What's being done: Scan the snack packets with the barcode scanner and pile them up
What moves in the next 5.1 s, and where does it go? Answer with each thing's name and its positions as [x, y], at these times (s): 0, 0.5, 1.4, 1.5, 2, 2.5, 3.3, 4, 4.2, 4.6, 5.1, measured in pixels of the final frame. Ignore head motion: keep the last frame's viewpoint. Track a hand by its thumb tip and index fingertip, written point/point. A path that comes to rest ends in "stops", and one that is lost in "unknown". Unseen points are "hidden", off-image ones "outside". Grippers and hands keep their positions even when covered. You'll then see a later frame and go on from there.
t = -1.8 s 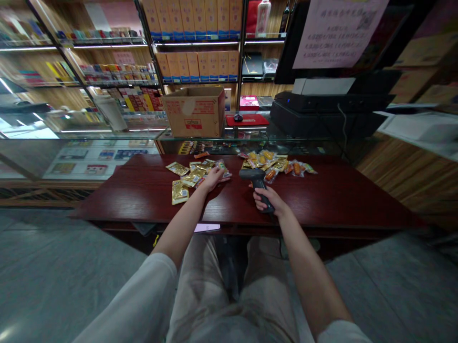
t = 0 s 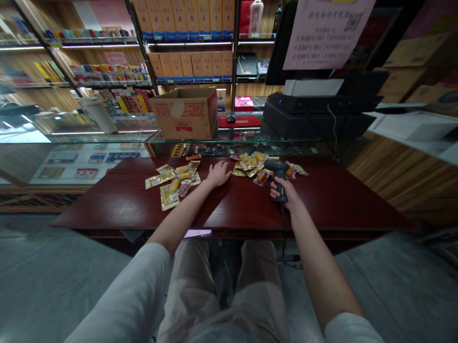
black barcode scanner: [279, 174] [276, 176] [248, 177] [248, 178] [259, 171] [281, 171] [283, 173] [258, 173] [258, 174] [260, 174] [267, 171]
gold foil snack packet: [239, 171] [237, 171] [218, 170] [219, 170] [206, 164] hidden hidden hidden hidden hidden hidden
gold foil snack packet: hidden hidden hidden hidden hidden hidden [245, 161] [223, 166] [224, 168] [221, 171] [200, 167]
left hand: [233, 172]/[232, 166] [242, 174]/[238, 165] [219, 177]/[219, 169] [220, 178]/[219, 170] [206, 173]/[207, 164] [210, 171]/[202, 168] [236, 169]/[241, 164] [218, 166]/[214, 166] [218, 167]/[215, 166] [213, 170]/[215, 157] [212, 173]/[202, 168]
right hand: [273, 177]/[274, 176] [271, 181]/[270, 179] [244, 184]/[242, 182] [244, 185]/[243, 182] [254, 179]/[256, 180] [276, 176]/[277, 177] [279, 178]/[276, 176] [254, 178]/[250, 178] [255, 180]/[252, 180] [257, 179]/[252, 178] [264, 176]/[264, 177]

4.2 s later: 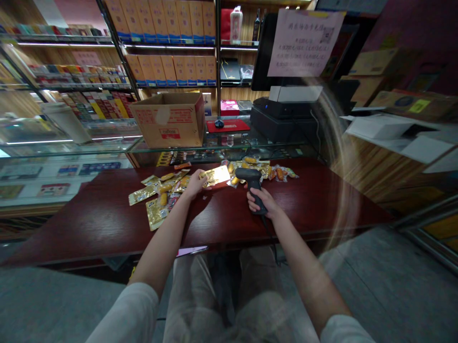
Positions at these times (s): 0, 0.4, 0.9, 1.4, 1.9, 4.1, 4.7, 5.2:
black barcode scanner: [253, 182] [254, 182] [262, 179] [280, 177] [251, 176] [255, 178] [251, 181] [252, 180]
gold foil snack packet: [217, 176] [214, 180] [191, 177] [187, 179] hidden hidden hidden hidden
small clear packet with yellow snack: hidden [231, 169] [231, 169] [232, 169] [209, 173] hidden hidden hidden
small red snack packet: [225, 165] [225, 165] [225, 165] [225, 165] [225, 165] hidden [211, 172] [214, 177]
left hand: [210, 176]/[206, 175] [205, 179]/[206, 166] [204, 182]/[193, 177] [235, 181]/[234, 176] [205, 167]/[212, 167] unknown
right hand: [251, 189]/[246, 188] [252, 189]/[247, 186] [259, 184]/[258, 184] [277, 180]/[273, 180] [249, 184]/[248, 184] [257, 183]/[254, 184] [253, 186]/[251, 189] [253, 187]/[248, 187]

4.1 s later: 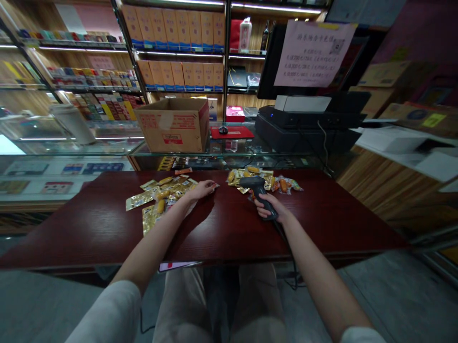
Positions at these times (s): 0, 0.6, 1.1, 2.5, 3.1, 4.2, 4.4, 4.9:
black barcode scanner: [257, 190] [252, 193] [253, 192] [267, 183] [262, 186] [260, 187] [265, 185] [271, 183]
small clear packet with yellow snack: [231, 176] [231, 176] [231, 176] [231, 176] [221, 178] [206, 178] hidden hidden
right hand: [258, 196]/[255, 196] [254, 198]/[252, 201] [254, 199]/[249, 198] [264, 188]/[264, 193] [261, 190]/[256, 191] [259, 194]/[256, 196] [264, 190]/[264, 196] [268, 186]/[263, 187]

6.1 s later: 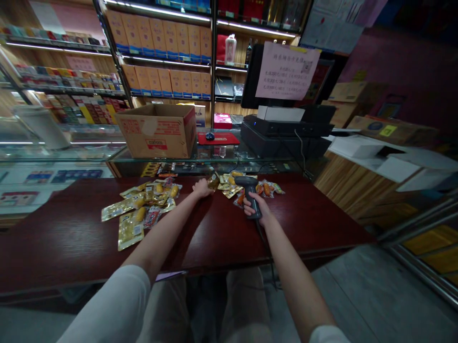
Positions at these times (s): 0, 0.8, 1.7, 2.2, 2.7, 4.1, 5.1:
black barcode scanner: [250, 190] [240, 195] [243, 191] [261, 188] stops
gold foil snack packet: [213, 181] [199, 195] [168, 185] hidden hidden hidden hidden
gold foil snack packet: hidden hidden [223, 183] [223, 183] [214, 177] [180, 185] hidden
left hand: [213, 192]/[207, 184] [199, 205]/[199, 196] [177, 198]/[180, 189] [225, 188]/[221, 178] [216, 189]/[215, 181] [190, 195]/[189, 190] [220, 188]/[215, 184]
right hand: [247, 193]/[243, 194] [240, 204]/[235, 202] [243, 199]/[241, 201] [257, 189]/[259, 192] [260, 193]/[263, 198] stops

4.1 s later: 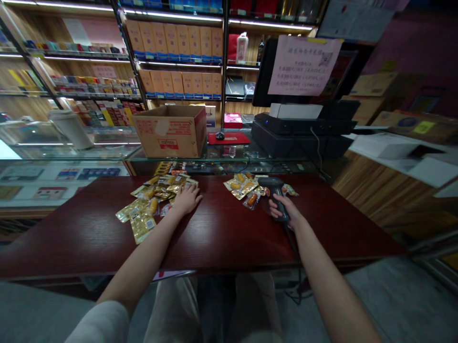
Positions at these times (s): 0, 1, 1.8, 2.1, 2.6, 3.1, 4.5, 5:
black barcode scanner: [275, 191] [276, 191] [227, 194] [228, 195] [266, 191] [276, 189] [257, 192] [264, 191]
gold foil snack packet: [233, 185] [230, 183] [194, 182] [194, 184] [189, 185] [189, 186] hidden hidden
gold foil snack packet: hidden hidden hidden hidden [243, 191] [243, 191] [221, 189] [189, 183]
left hand: [199, 194]/[199, 189] [230, 188]/[224, 184] [190, 185]/[188, 182] [191, 186]/[190, 181] [197, 196]/[198, 189] [228, 187]/[227, 183] [218, 190]/[222, 191] [190, 185]/[193, 178]
right hand: [272, 194]/[274, 198] [274, 195]/[272, 197] [227, 201]/[223, 201] [227, 203]/[224, 202] [261, 190]/[265, 195] [271, 188]/[274, 193] [256, 201]/[259, 204] [261, 195]/[266, 201]

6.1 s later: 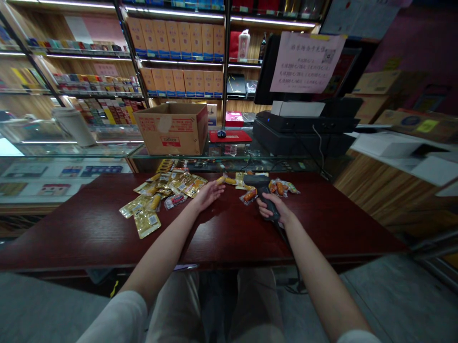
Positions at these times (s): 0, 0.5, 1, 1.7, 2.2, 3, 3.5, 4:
black barcode scanner: [261, 188] [259, 190] [254, 193] [272, 188] [273, 184] [260, 188] [264, 187] [269, 185]
small clear packet with yellow snack: [230, 181] [230, 181] [230, 181] [230, 181] [231, 180] [218, 185] [218, 185] hidden
left hand: [216, 182]/[223, 183] [213, 181]/[224, 181] [211, 178]/[219, 176] [196, 184]/[192, 179] [228, 182]/[230, 180] [221, 189]/[222, 185] [221, 188]/[222, 179] [198, 184]/[193, 173]
right hand: [261, 194]/[265, 201] [261, 196]/[260, 201] [256, 201]/[253, 203] [269, 187]/[274, 197] [270, 186]/[270, 191] [261, 195]/[265, 203] [262, 194]/[267, 201] [267, 189]/[272, 198]

